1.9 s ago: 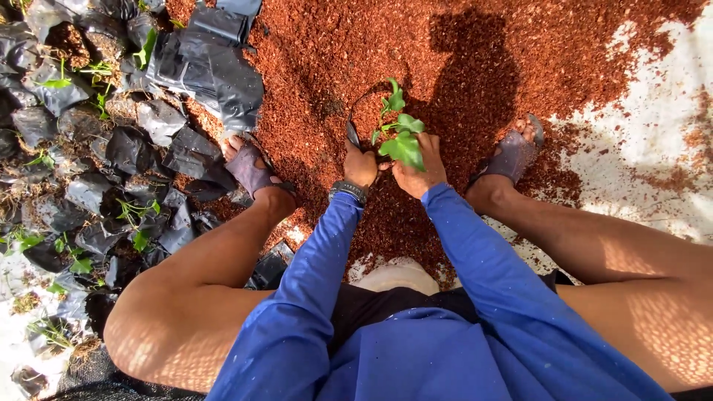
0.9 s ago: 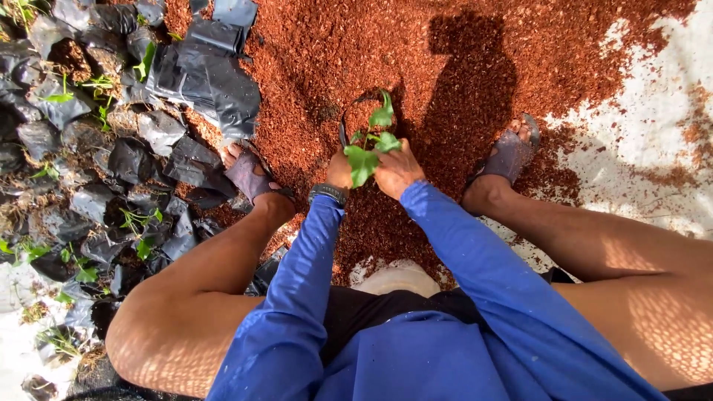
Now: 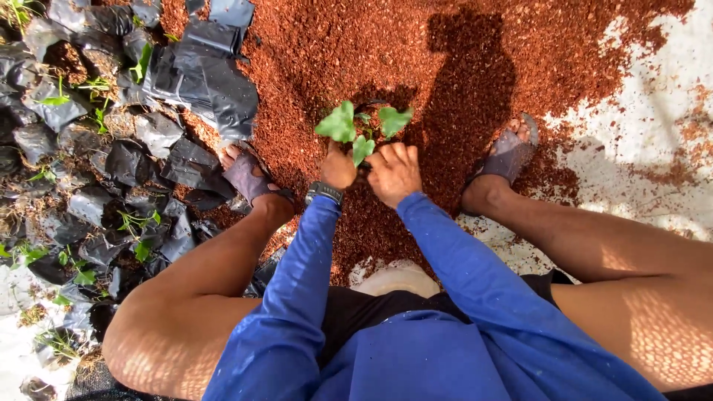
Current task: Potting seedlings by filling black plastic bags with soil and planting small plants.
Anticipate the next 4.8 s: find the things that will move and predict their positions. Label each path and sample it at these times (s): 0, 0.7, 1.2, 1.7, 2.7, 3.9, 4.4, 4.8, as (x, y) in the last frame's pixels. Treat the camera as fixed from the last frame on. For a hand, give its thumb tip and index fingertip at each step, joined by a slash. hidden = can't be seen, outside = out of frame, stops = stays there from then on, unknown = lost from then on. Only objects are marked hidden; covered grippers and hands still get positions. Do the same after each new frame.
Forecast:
left hand: (355, 142)/(338, 142) (357, 162)/(343, 138) (351, 157)/(354, 136) (363, 144)/(348, 124) (383, 126)/(372, 130) (365, 122)/(362, 116) (385, 127)/(359, 111) (364, 148)/(353, 133)
right hand: (376, 165)/(372, 159) (396, 168)/(389, 153) (410, 141)/(402, 128) (407, 175)/(417, 167) (406, 131)/(396, 119) (374, 148)/(381, 136) (342, 169)/(344, 140) (385, 169)/(402, 127)

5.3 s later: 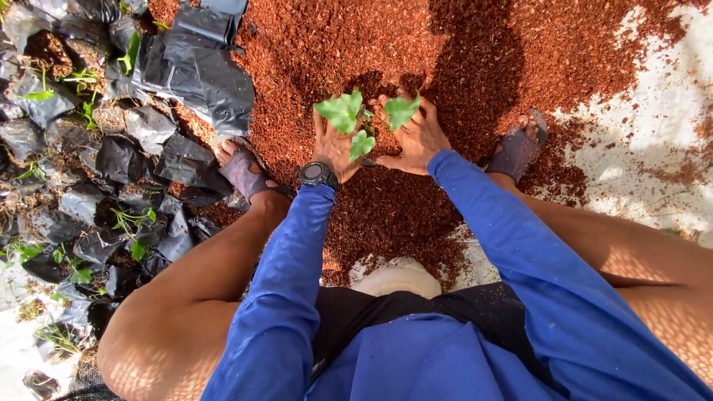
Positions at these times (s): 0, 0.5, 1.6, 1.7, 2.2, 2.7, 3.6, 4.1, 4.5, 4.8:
black plastic bag with soil and green seedling: (373, 130) (373, 124) (369, 125) (375, 117) (386, 93) (330, 130) (294, 134) (309, 127) (315, 119) (399, 32)
left hand: (374, 140)/(372, 114) (371, 133)/(364, 89) (344, 129)/(340, 133) (354, 120)/(348, 121) (353, 92)/(361, 87) (316, 153)/(305, 131) (272, 154)/(258, 149) (283, 145)/(313, 158) (293, 151)/(294, 144) (379, 88)/(375, 53)
right hand: (379, 155)/(379, 105) (381, 142)/(395, 114) (394, 134)/(403, 121) (410, 111)/(417, 100) (653, 9)/(640, 4) (617, 31)/(654, 32) outside (564, 22)/(568, 27) (618, 30)/(620, 10) (559, 35)/(583, 21)

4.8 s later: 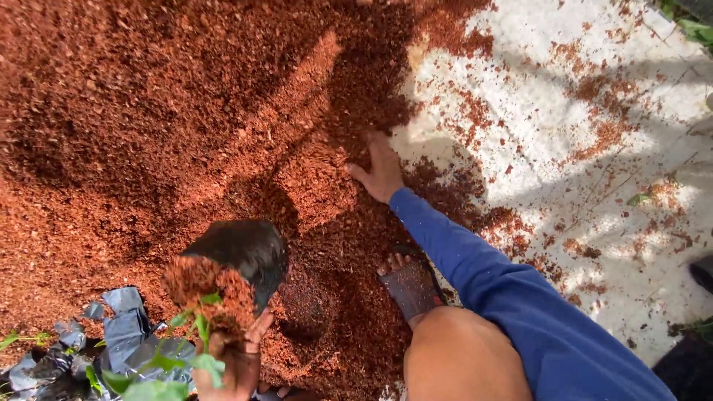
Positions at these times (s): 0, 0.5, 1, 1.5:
black plastic bag with soil and green seedling: (226, 275) (390, 100) (430, 107) (385, 109)
left hand: (229, 333)/(221, 300) (368, 136)/(360, 124) (394, 171)/(388, 140) (349, 207)/(346, 173)
right hand: (347, 163)/(366, 125) (418, 113)/(407, 96) (453, 122)/(445, 109) (419, 117)/(410, 97)

